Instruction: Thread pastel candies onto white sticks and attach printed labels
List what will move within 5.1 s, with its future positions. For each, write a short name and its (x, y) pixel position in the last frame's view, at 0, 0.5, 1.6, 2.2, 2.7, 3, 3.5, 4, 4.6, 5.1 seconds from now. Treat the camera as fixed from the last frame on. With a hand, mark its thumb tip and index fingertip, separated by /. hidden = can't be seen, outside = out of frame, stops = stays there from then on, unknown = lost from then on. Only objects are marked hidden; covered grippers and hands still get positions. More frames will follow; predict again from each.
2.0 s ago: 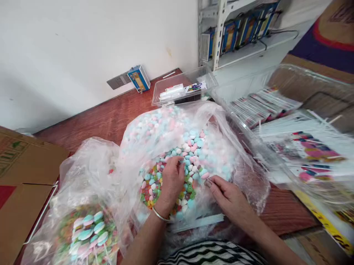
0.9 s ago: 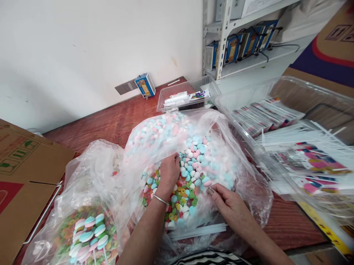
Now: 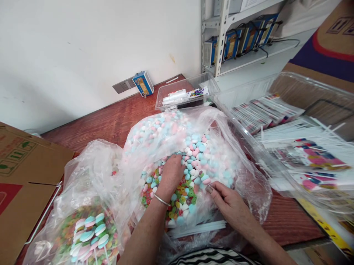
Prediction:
white stick with pastel candies: (206, 180) (200, 170) (196, 191) (196, 189) (194, 187) (194, 185) (188, 187) (192, 195) (196, 187) (191, 190)
white and blue candy: hidden (188, 174) (180, 170) (183, 171) (185, 172) (188, 174) (180, 177) (187, 186) (189, 178) (184, 182)
left hand: (183, 165)/(184, 162) (192, 178)/(190, 169) (183, 173)/(180, 166) (187, 174)/(184, 168) (189, 176)/(186, 169) (191, 180)/(189, 172) (173, 168)/(180, 167) (183, 174)/(190, 182) (156, 176)/(159, 173) (161, 175)/(166, 169)
right hand: (210, 188)/(209, 196) (198, 180)/(196, 178) (202, 198)/(203, 211) (200, 195)/(200, 206) (197, 192)/(197, 203) (194, 189)/(196, 200) (192, 192)/(194, 203) (199, 203)/(196, 194) (200, 194)/(204, 206) (196, 196)/(196, 204)

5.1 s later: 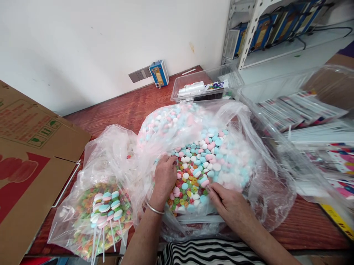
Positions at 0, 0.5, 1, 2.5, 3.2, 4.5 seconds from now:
white stick with pastel candies: (204, 182) (205, 181) (204, 182) (207, 208) (209, 203) (206, 202)
white and blue candy: (197, 173) (197, 172) (197, 174) (197, 195) (198, 191) (197, 189)
left hand: (173, 164)/(178, 159) (176, 163)/(179, 161) (174, 167)/(179, 168) (188, 190)/(186, 189) (179, 202)/(185, 199) (191, 182)/(192, 180)
right hand: (210, 188)/(208, 196) (211, 187)/(209, 196) (210, 189)/(208, 195) (214, 215)/(215, 228) (215, 212)/(215, 224) (212, 214)/(211, 225)

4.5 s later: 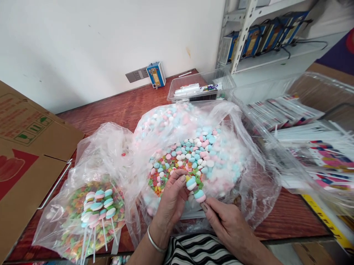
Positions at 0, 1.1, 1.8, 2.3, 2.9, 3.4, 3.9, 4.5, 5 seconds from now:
white stick with pastel candies: (200, 197) (216, 180) (217, 178) (217, 178) (226, 164) (217, 163) (213, 184) (212, 182) (207, 181)
white and blue candy: (191, 184) (207, 170) (209, 168) (209, 168) (221, 153) (211, 152) (204, 173) (205, 171) (198, 170)
yellow gummy ring: (188, 178) (204, 167) (204, 165) (203, 165) (214, 148) (205, 148) (198, 170) (200, 168) (195, 167)
blue pastel candy: hidden hidden hidden hidden (201, 155) (203, 163) (193, 159) (197, 162) (194, 159)
left hand: (186, 177)/(187, 175) (187, 152)/(187, 148) (185, 146)/(185, 151) (184, 154)/(189, 155) (198, 156)/(197, 153) (206, 167)/(201, 163) (195, 163)/(192, 157) (197, 168)/(198, 161) (190, 158)/(191, 158)
right hand: (205, 207)/(204, 218) (217, 187)/(215, 197) (219, 187)/(215, 194) (219, 188)/(217, 197) (220, 175)/(214, 177) (217, 173)/(212, 179) (217, 193)/(216, 204) (215, 191)/(213, 202) (208, 188)/(202, 195)

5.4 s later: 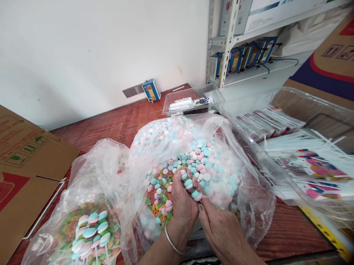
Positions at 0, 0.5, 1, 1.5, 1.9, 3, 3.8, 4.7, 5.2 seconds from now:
white stick with pastel candies: (196, 195) (197, 201) (195, 208) (74, 230) (62, 251) (64, 248) stops
white and blue candy: (188, 184) (188, 188) (187, 195) hidden hidden (71, 233) stops
blue pastel candy: (183, 174) (181, 180) (178, 186) (67, 222) (70, 221) (76, 221) stops
white stick: hidden hidden hidden hidden hidden (184, 220) (199, 206) (203, 204) (204, 203)
right hand: (204, 207)/(198, 203) (204, 216)/(199, 213) unknown

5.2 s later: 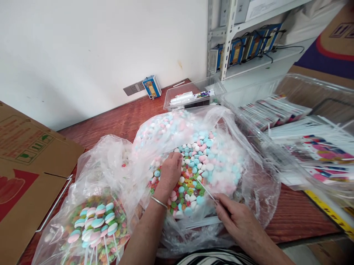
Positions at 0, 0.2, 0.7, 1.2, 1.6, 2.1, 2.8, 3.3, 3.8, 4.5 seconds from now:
white stick: (207, 191) (208, 192) (206, 193) (201, 184) (202, 188) (199, 191) (205, 199) (212, 185) (206, 195) (205, 193)
white and pink candy: hidden hidden hidden (195, 181) (189, 179) (187, 177) (195, 185) (210, 182) (205, 194) (203, 190)
left hand: (179, 159)/(182, 159) (174, 162)/(178, 162) (176, 168)/(182, 166) (193, 180)/(194, 175) (192, 181)/(189, 175) (191, 180)/(187, 173) (196, 191)/(197, 183) (184, 190)/(189, 182) (188, 182)/(191, 185) (190, 183)/(194, 183)
right hand: (217, 204)/(211, 206) (218, 204)/(212, 206) (215, 204)/(209, 206) (204, 188)/(195, 176) (207, 194)/(196, 177) (209, 204)/(196, 188) (207, 201)/(199, 196) (216, 190)/(220, 199) (214, 200)/(218, 212) (210, 197)/(214, 208)

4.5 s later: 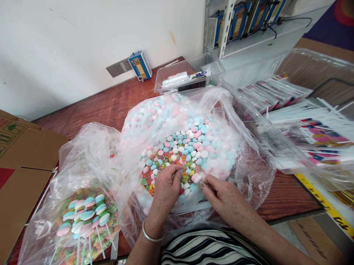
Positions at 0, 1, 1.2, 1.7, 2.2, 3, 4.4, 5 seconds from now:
white stick: (199, 180) (199, 186) (199, 184) (193, 178) (200, 174) (210, 162) (205, 155) (202, 175)
white and pink candy: (197, 178) (197, 183) (197, 181) (190, 175) (199, 171) (209, 161) (202, 150) (201, 173)
orange gummy ring: hidden (185, 173) (191, 175) (185, 170) (195, 166) (206, 156) (198, 144) (196, 168)
blue pastel candy: hidden hidden hidden hidden hidden hidden (194, 161) (185, 154)
left hand: (183, 172)/(187, 172) (187, 171)/(185, 167) (191, 174)/(190, 172) (184, 164)/(189, 166) (191, 161)/(194, 162) (168, 143)/(169, 142) (199, 162)/(196, 158) (188, 158)/(186, 151)
right hand: (204, 184)/(207, 195) (206, 190)/(211, 201) (205, 189)/(208, 199) (200, 187)/(199, 193) (204, 177)/(199, 183) (214, 171)/(216, 181) (205, 163)/(201, 166) (209, 183)/(209, 195)

